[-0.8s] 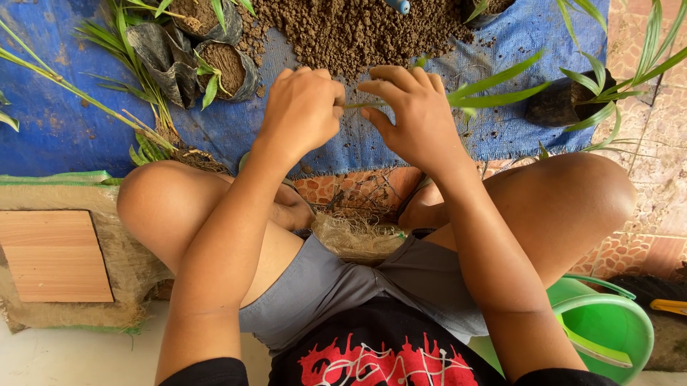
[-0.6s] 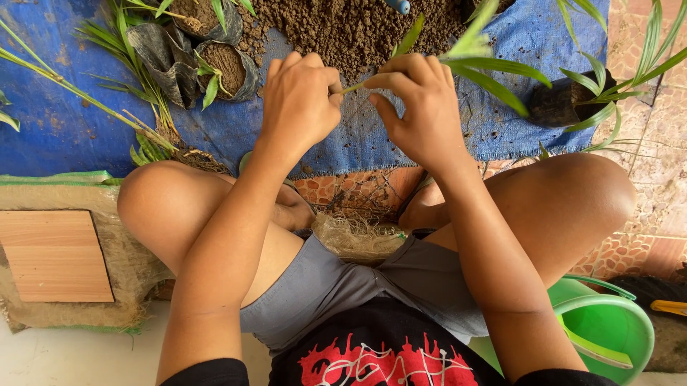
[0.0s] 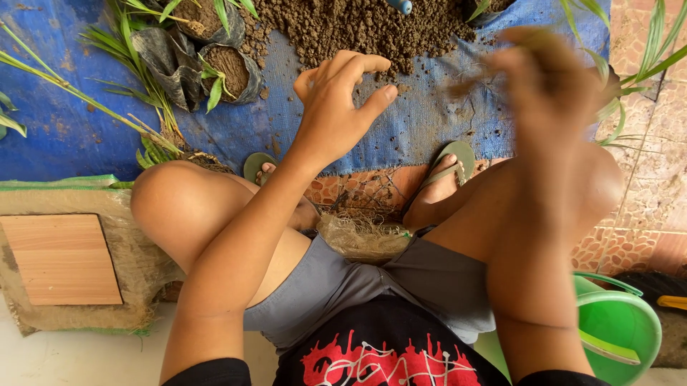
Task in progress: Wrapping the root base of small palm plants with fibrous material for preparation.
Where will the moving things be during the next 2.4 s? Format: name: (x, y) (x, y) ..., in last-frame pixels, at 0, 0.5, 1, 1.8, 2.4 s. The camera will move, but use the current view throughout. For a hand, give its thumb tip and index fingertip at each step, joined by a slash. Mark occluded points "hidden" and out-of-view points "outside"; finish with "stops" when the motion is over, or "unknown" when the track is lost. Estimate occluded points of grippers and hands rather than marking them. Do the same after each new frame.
small palm seedling with bare roots: (542, 62) (572, 43) (528, 30) (533, 42) (533, 42)
small palm seedling with narrow leaves: (558, 151) (558, 151) (558, 151) (543, 169) (549, 30)
left hand: (391, 93)/(389, 70) (373, 104)/(374, 78) (375, 102)/(375, 77) (377, 113)/(379, 89) (380, 122)/(383, 96)
right hand: (514, 52)/(514, 42) (519, 74)/(523, 77) (503, 71)/(507, 75) (514, 195)/(520, 195) (487, 83)/(495, 83)

